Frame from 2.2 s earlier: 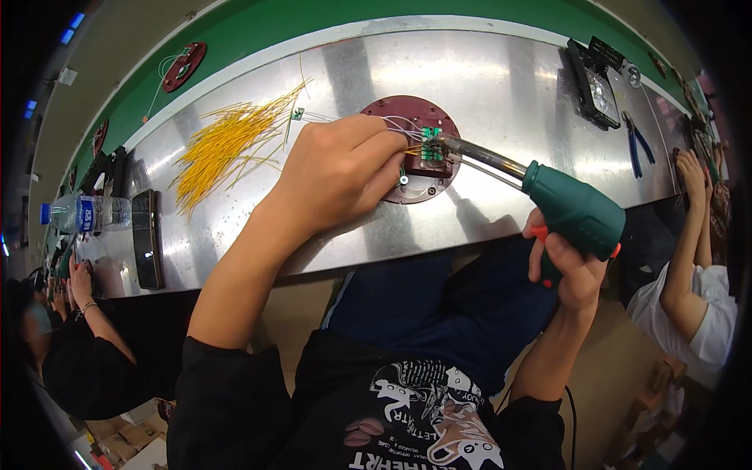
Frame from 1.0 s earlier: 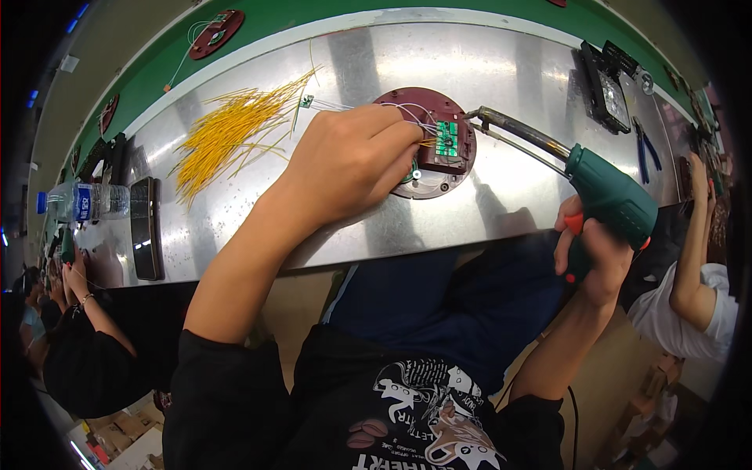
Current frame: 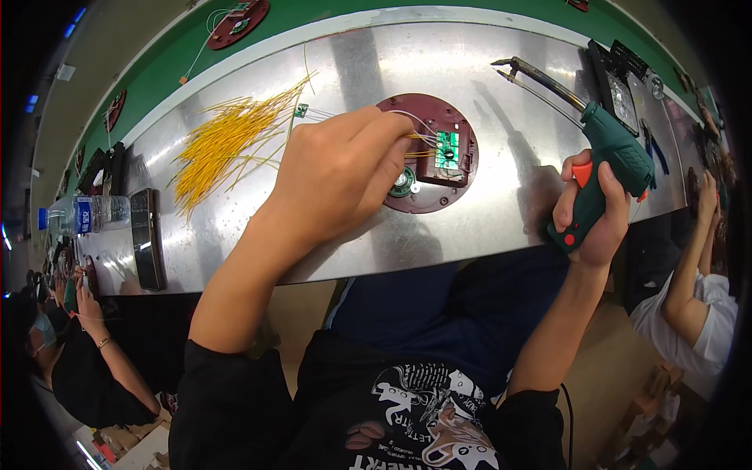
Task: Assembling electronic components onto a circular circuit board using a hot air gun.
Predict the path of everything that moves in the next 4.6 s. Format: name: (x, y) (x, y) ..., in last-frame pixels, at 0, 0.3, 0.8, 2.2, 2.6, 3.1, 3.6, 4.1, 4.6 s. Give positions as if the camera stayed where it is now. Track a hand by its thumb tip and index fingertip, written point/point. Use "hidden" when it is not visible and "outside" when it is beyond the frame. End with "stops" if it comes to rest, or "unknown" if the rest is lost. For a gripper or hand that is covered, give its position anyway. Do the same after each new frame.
green soldering gun: (613, 148) (612, 147) (620, 193) (616, 208) (625, 132) (621, 137) (633, 173) stops
round maroon base with circuit board: (423, 153) (423, 153) (425, 153) (425, 152) (427, 153) (417, 153) (474, 115) outside outside
round maroon base with circuit board: (237, 23) (237, 23) (237, 23) (237, 23) (237, 23) (237, 23) (237, 23) outside (442, 24)
left hand: (404, 150)/(405, 139) (404, 161)/(401, 152) (410, 159)/(408, 149) (408, 160)/(412, 144) (409, 161)/(410, 150) (357, 117)/(345, 101) (441, 123)/(438, 71) outside (452, 31)/outside
right hand: (608, 164)/(576, 157) (607, 163)/(577, 157) (604, 211)/(587, 172) (600, 232)/(581, 192) (620, 142)/(593, 133) (613, 145)/(588, 141) (625, 165)/(603, 157) (626, 164)/(607, 158) unknown

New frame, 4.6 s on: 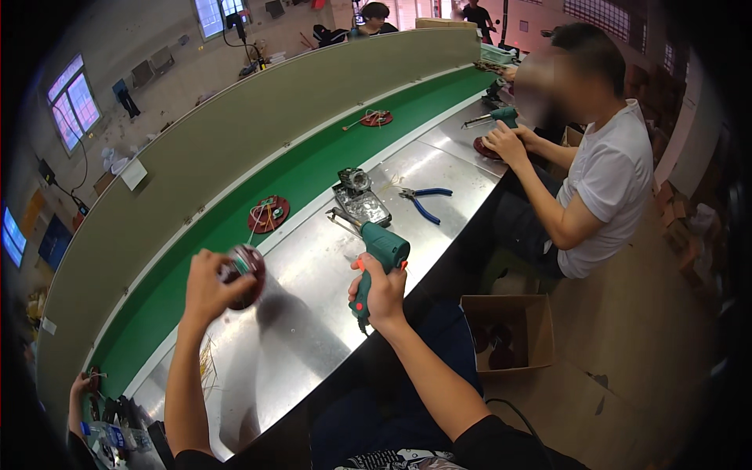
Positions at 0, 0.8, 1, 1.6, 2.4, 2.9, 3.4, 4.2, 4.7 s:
green soldering gun: (374, 249) (360, 249) (355, 287) (351, 326) (354, 306) (350, 308) (354, 309) (351, 317) (350, 318)
round maroon base with circuit board: (241, 277) (283, 347) stops
left hand: (244, 280)/(223, 267) (245, 353)/(242, 339) (254, 358)/(251, 349) (263, 356)/(259, 351) (263, 355)/(259, 348) (261, 358)/(258, 350) (261, 360)/(257, 357) (261, 359)/(259, 352) (260, 360)/(260, 351)

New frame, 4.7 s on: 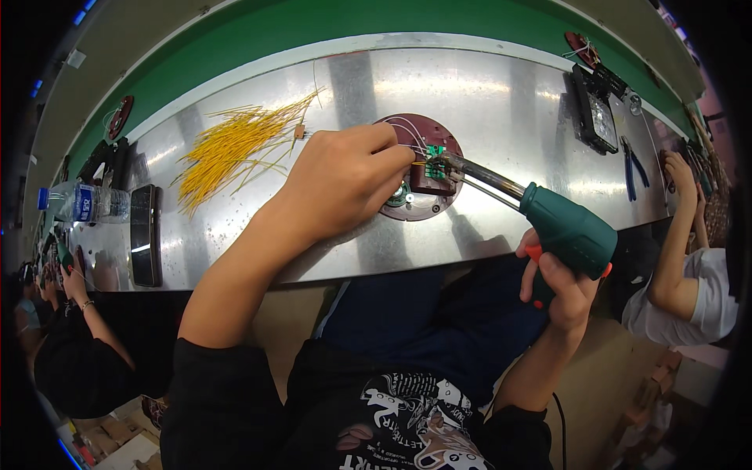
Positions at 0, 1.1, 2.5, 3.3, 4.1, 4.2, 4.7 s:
green soldering gun: (568, 230) (581, 144) (607, 173) (575, 230) (597, 225) (598, 222) (590, 133)
round maroon base with circuit board: (412, 167) (487, 166) (512, 168) (401, 170) (401, 173) (399, 172) (409, 165)
left hand: (394, 171)/(406, 160) (384, 176)/(395, 166) (405, 139)/(429, 115) (406, 173)/(403, 170) (397, 173)/(405, 164) (397, 173)/(405, 164) (401, 179)/(395, 176)
right hand: (544, 262)/(538, 213) (571, 152)/(546, 155) (589, 187)/(569, 176) (555, 257)/(545, 209) (569, 246)/(559, 199) (574, 245)/(563, 197) (588, 145)/(561, 141)

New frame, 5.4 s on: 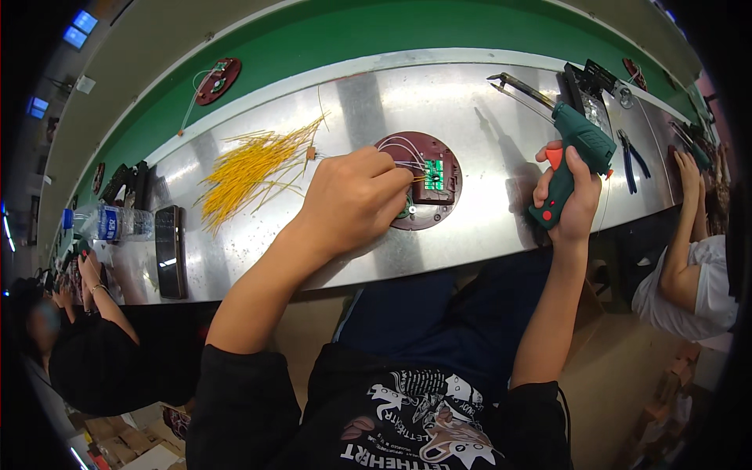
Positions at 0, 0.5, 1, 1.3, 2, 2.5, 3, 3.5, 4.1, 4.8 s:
green soldering gun: (582, 137) (592, 144) (594, 146) (589, 145) (592, 143) (662, 242) (655, 240) (647, 238) (596, 157) (559, 143)
round maroon base with circuit board: (415, 181) (437, 199) (466, 20) stops
round maroon base with circuit board: (217, 81) (217, 81) (245, 71) (255, 69) (414, 197) stops
left hand: (400, 190)/(401, 185) (426, 199)/(429, 150) (293, 36)/(271, 22) (267, 61)/(260, 47) (381, 173)/(381, 145) (245, 155)/(243, 153) (232, 157)/(228, 156) (238, 146)/(237, 143) (261, 132)/(265, 130) (250, 163)/(255, 155)
right hand: (574, 147)/(552, 146) (575, 148)/(559, 143) (577, 148)/(559, 149) (574, 147)/(556, 148) (578, 147)/(562, 142) (640, 228)/(634, 202) (625, 230)/(623, 216) (627, 216)/(626, 203) (576, 162)/(563, 146) (540, 150)/(531, 143)

